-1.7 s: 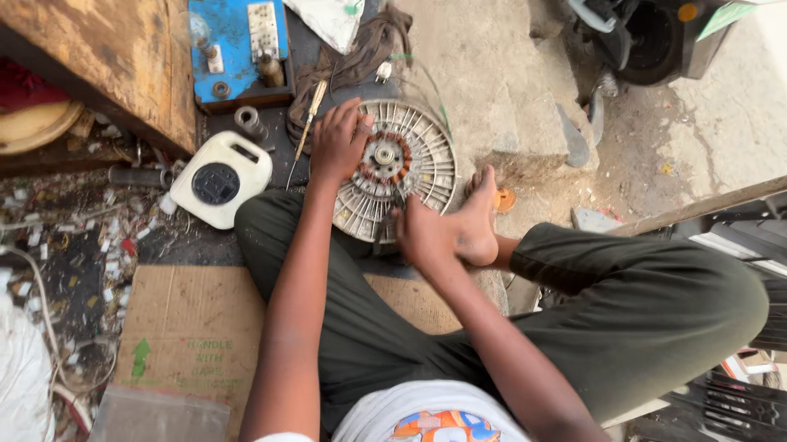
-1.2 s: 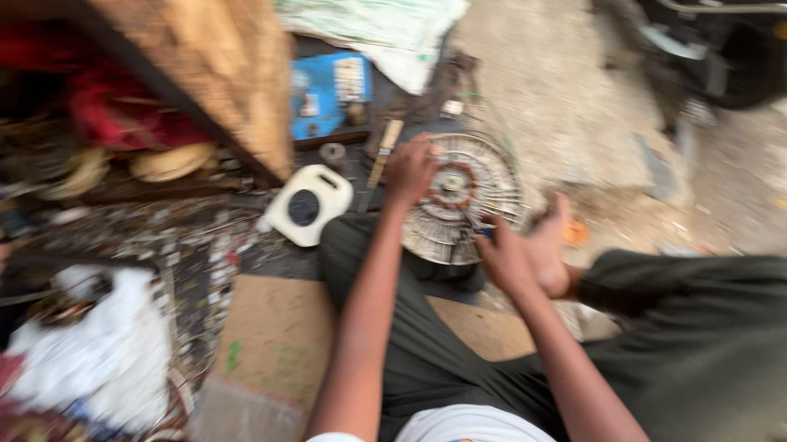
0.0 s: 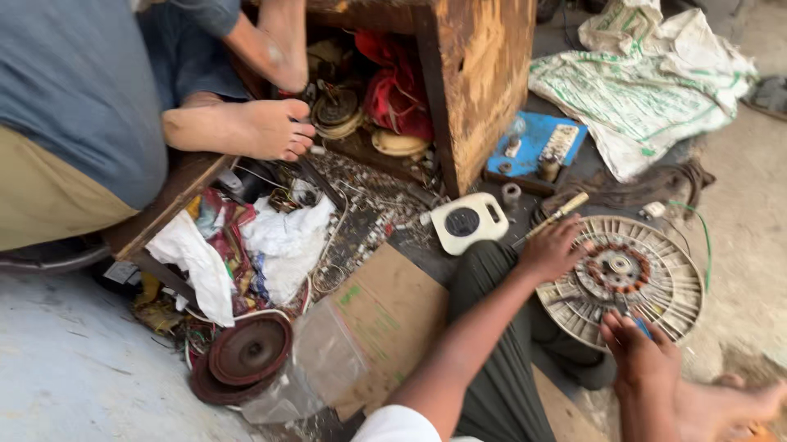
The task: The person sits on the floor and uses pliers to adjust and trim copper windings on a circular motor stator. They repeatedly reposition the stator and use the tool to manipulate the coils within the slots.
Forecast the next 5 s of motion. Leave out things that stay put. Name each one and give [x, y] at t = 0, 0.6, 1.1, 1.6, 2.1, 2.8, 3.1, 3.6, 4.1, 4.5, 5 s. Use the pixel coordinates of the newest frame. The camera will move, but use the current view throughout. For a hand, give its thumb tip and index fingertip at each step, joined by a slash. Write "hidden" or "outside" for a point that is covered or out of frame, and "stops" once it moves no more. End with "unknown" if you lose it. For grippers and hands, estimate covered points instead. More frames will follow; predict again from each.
round motor stator with copper coils on ribbed cream housing: [619, 279] [619, 282] [618, 263] [621, 255] [615, 248] [612, 252] [614, 253] [612, 252] [609, 252] [610, 260] [602, 262]
pliers with blue and black handles: [632, 319] [626, 295] [622, 277] [634, 288] [629, 269] [625, 285] [625, 291] [625, 297] [623, 281] [631, 296] [634, 295]
left hand: [600, 249]/[589, 225] [594, 250]/[585, 226] [593, 241]/[582, 219] [591, 224]/[589, 205] [588, 216]/[583, 200] [589, 226]/[586, 208] [588, 226]/[582, 209] [586, 224]/[577, 210] [585, 223]/[577, 209] [581, 233]/[584, 220] [579, 234]/[586, 213]
right hand: [635, 330]/[641, 321] [614, 300]/[624, 292] [618, 288]/[630, 278] [635, 302]/[638, 306] [642, 289]/[643, 290] [624, 288]/[637, 297] [610, 294]/[634, 302] [619, 296]/[620, 303] [603, 286]/[628, 314] [612, 295]/[640, 323] [629, 305]/[657, 326]

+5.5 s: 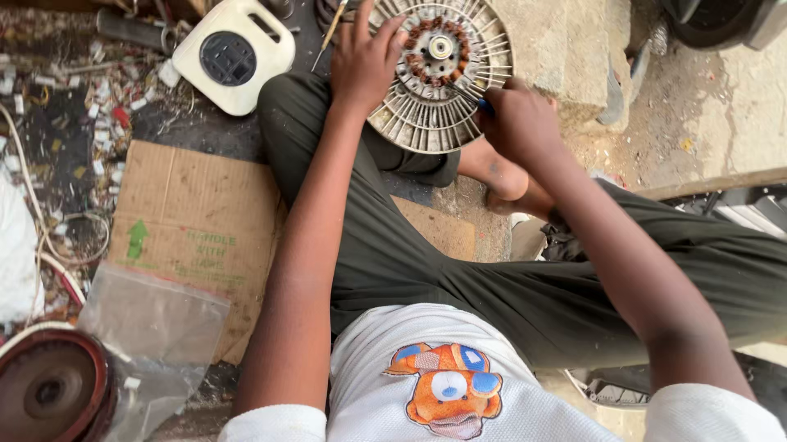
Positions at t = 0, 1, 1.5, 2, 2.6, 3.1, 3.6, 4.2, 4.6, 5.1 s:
round motor stator with copper coils on ribbed cream housing: [437, 64] [431, 59] [431, 50] [430, 51] [436, 57] [430, 49] stops
pliers with blue and black handles: [477, 99] [455, 105] [466, 94] [459, 100] [470, 103] [464, 94] [460, 96] [464, 105] [461, 107] [471, 98]
left hand: [398, 39]/[397, 19] [393, 34]/[393, 16] [396, 23]/[395, 7] [393, 23]/[394, 9] [392, 43]/[394, 22] [390, 41]/[389, 19] [382, 36]/[387, 24] [378, 29]/[380, 31] [384, 33]/[378, 29] [382, 21]/[379, 20]
right hand: [471, 111]/[483, 108] [460, 118]/[477, 123] [454, 111]/[459, 135] [443, 107]/[452, 136] [465, 105]/[476, 117] [461, 96]/[472, 104] [460, 94]/[474, 106] [457, 95]/[473, 109] [455, 101]/[472, 110] [463, 95]/[482, 102]

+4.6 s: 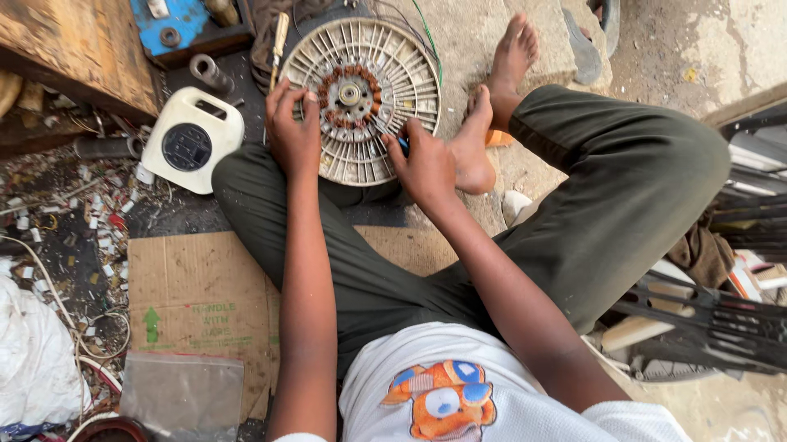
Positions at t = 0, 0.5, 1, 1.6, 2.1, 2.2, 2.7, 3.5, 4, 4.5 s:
pliers with blue and black handles: [395, 139] [400, 128] [406, 132] [393, 130] [400, 132] [399, 132] [401, 128] [413, 117] [413, 139] [409, 134]
left hand: [310, 95]/[306, 92] [305, 85]/[305, 83] [324, 97]/[317, 93] [315, 96]/[310, 96] [311, 100]/[307, 98] [311, 99]/[307, 98] [315, 98]/[311, 97] [370, 110]/[345, 79] [366, 109]/[350, 75] [367, 107]/[349, 74]
right hand: [386, 136]/[407, 138] [391, 129]/[413, 128] [409, 122]/[412, 113] [393, 140]/[408, 129] [392, 141]/[402, 144] [389, 139]/[403, 147] [389, 145]/[417, 150] [410, 123]/[426, 123] [412, 132]/[418, 123] [407, 129]/[407, 123]

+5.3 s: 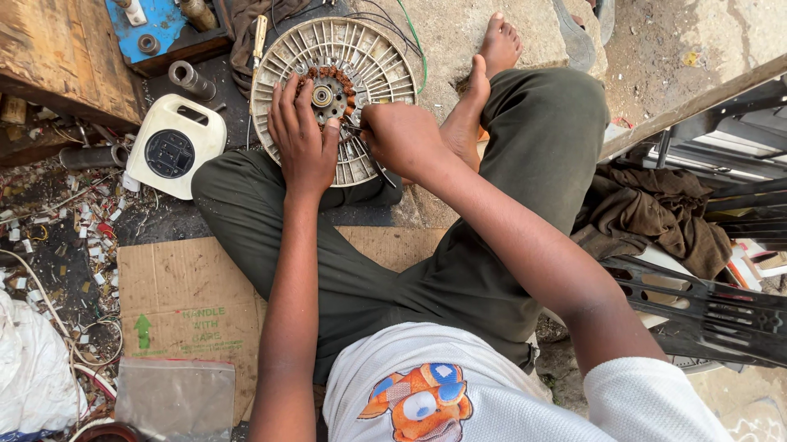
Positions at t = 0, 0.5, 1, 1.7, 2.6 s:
pliers with blue and black handles: [366, 142] [356, 120] [349, 110] hidden [359, 139]
right hand: [364, 133]/[371, 131] [367, 128]/[370, 122] [361, 111]/[361, 99] [355, 118]/[364, 112] [356, 126]/[370, 129]

